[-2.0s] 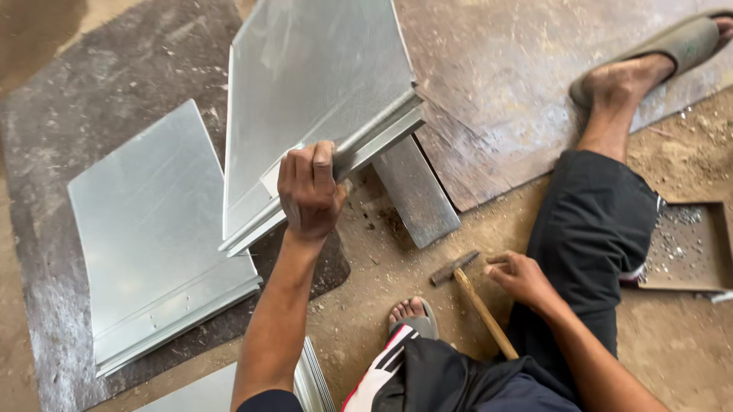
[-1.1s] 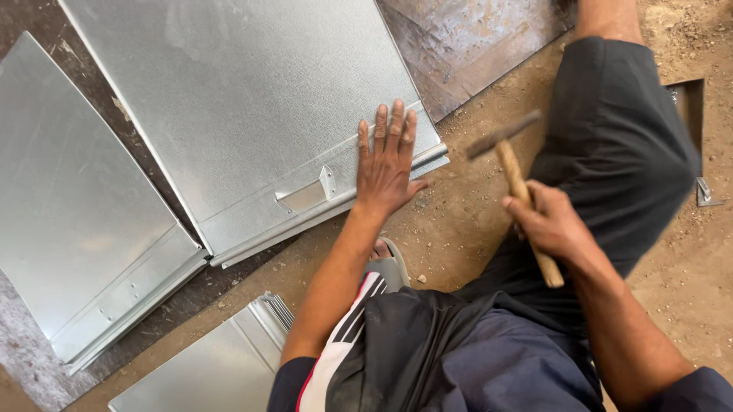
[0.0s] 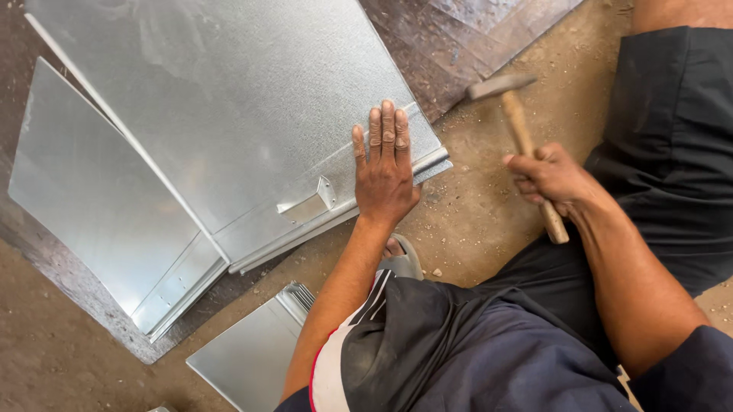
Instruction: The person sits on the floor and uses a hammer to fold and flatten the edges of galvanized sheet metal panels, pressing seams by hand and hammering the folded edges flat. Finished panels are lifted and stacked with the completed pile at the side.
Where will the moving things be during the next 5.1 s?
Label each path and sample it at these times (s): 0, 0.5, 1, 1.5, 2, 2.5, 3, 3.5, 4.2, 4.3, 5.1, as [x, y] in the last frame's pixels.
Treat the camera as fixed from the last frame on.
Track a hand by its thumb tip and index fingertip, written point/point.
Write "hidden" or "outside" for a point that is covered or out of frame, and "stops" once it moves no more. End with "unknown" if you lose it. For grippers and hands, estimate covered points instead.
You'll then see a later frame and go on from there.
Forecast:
wooden-handled hammer: [527, 149] [512, 161] [505, 165] [542, 166] [545, 113] [536, 115] [541, 131] [486, 214] [467, 215] [476, 216] [554, 194]
left hand: [396, 171]/[397, 111] [394, 169]/[398, 109] [390, 170]/[395, 109] [396, 171]/[402, 117] [399, 175]/[407, 128] [399, 172]/[410, 133] [400, 173]/[407, 133] [419, 156]/[415, 100] stops
right hand: [503, 163]/[518, 178] [496, 175]/[510, 199] [489, 180]/[511, 203] [514, 174]/[526, 192] [506, 125]/[506, 106] [501, 129]/[497, 110] [513, 138]/[512, 111] [482, 195]/[484, 201] [476, 185]/[480, 194] [477, 185]/[481, 194] [550, 158]/[549, 190]

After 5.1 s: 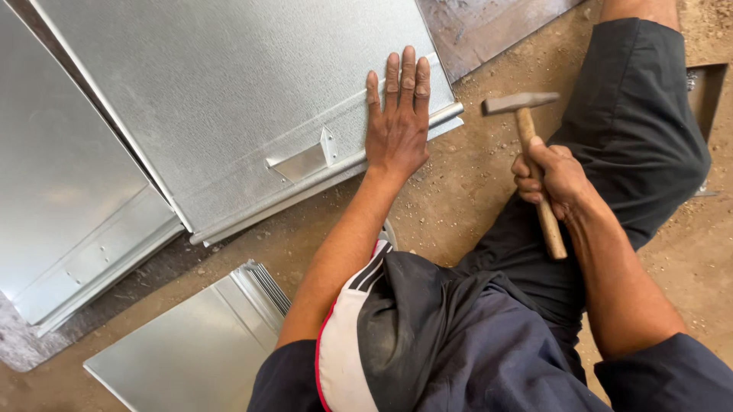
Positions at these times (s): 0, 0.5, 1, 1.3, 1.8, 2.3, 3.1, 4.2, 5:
wooden-handled hammer: [536, 167] [539, 161] [523, 167] [522, 168] [512, 166] [487, 171] stops
left hand: [407, 124]/[418, 59] [404, 125]/[419, 62] [404, 126]/[418, 61] [404, 128]/[416, 63] [401, 123]/[413, 57] [430, 151]/[416, 60] [464, 157]/[472, 135] [434, 154]/[428, 122] [430, 155]/[424, 124]
right hand: [528, 138]/[527, 168] [528, 132]/[527, 162] [512, 141]/[514, 173] [511, 142]/[512, 173] [496, 137]/[497, 159] outside [705, 189]/[706, 191] [489, 121]/[489, 121] [477, 120]/[474, 120]

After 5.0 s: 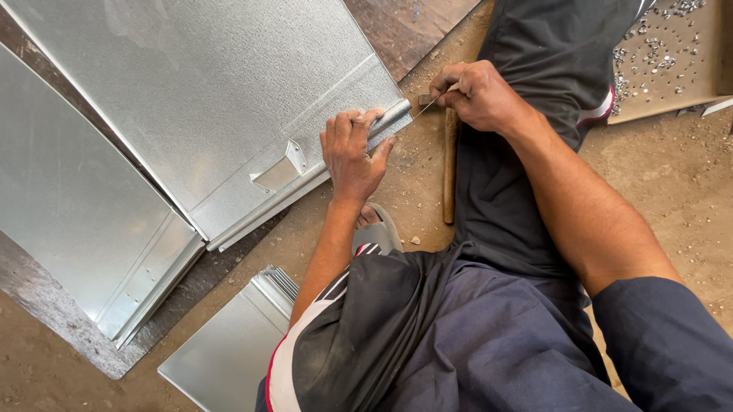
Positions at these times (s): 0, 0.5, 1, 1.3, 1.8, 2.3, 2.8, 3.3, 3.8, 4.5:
wooden-handled hammer: [450, 154] [450, 154] [450, 154] [449, 144] [510, 136] [526, 122] [502, 142] [507, 134] [499, 131] [494, 135]
right hand: [441, 97]/[437, 98] [435, 105]/[429, 103] [444, 135]/[465, 124] [440, 156]/[455, 148] [512, 138]/[520, 153] [517, 134]/[523, 149] [501, 152]/[510, 163] [495, 152]/[501, 163] [492, 148]/[496, 160] [484, 153]/[485, 163]

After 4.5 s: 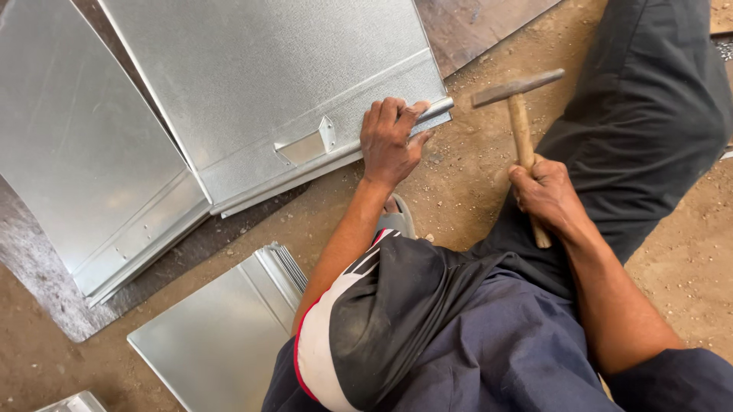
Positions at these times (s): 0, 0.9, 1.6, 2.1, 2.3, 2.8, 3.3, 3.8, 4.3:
wooden-handled hammer: [526, 154] [512, 161] [502, 151] stops
galvanized panel with handle: [269, 55] [264, 48] [312, 23] outside outside hidden hidden hidden hidden
left hand: [432, 136]/[427, 104] [432, 134]/[425, 100] [367, 94]/[354, 107] [281, 104]/[246, 88] [263, 149]/[220, 148] [329, 160]/[322, 146] [402, 216]/[410, 189] [374, 184]/[381, 217] [362, 212]/[367, 182]
right hand: [509, 172]/[508, 181] [501, 172]/[505, 184] [416, 167]/[413, 155] [456, 64]/[481, 58] [482, 30]/[493, 25] unknown

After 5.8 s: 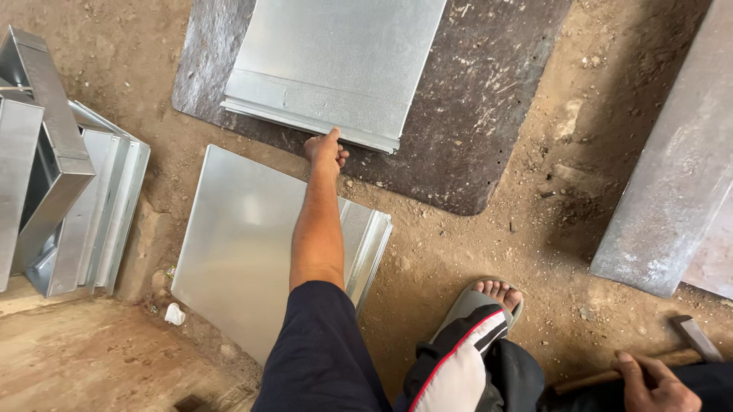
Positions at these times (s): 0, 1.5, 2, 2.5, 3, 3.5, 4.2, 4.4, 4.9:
wooden-handled hammer: [636, 368] hidden hidden [655, 365] [685, 404] [727, 367] [704, 370] [708, 376] [694, 363]
galvanized panel with folded edge: [338, 51] [500, 48] [562, 107] [714, 116] [679, 99] [689, 101] stops
left hand: [339, 121]/[335, 135] [527, 155]/[522, 153] [640, 294]/[654, 284] [730, 320]/outside [605, 265]/[674, 251] [629, 274]/[701, 258] [630, 277]/[698, 260] [632, 278]/[698, 260] [626, 273]/[696, 260]

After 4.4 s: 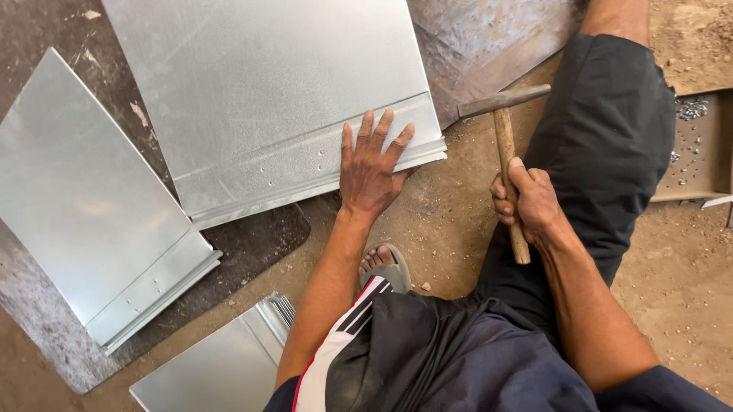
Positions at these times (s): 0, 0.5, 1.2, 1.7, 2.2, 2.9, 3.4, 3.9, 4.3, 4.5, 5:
wooden-handled hammer: [508, 172] [497, 172] [496, 138] [489, 139] [580, 174] [584, 168] [576, 172] [568, 187] [565, 199] [573, 189] [577, 195]
left hand: [412, 171]/[413, 128] [408, 171]/[413, 129] [406, 173]/[412, 130] [409, 172]/[413, 131] [442, 236]/[436, 185] [454, 235]/[444, 185] [452, 237]/[443, 187] [451, 239]/[442, 189] [450, 239]/[440, 189] [450, 238]/[439, 189] [451, 230]/[438, 181]
right hand: [508, 159]/[502, 196] [498, 159]/[493, 197] [498, 123]/[492, 149] [490, 122]/[482, 145] [552, 184]/[546, 162] [550, 175]/[544, 147] [548, 184]/[541, 157] [547, 194]/[538, 168] [544, 203]/[536, 174] [547, 201]/[541, 171] [549, 203]/[551, 176]

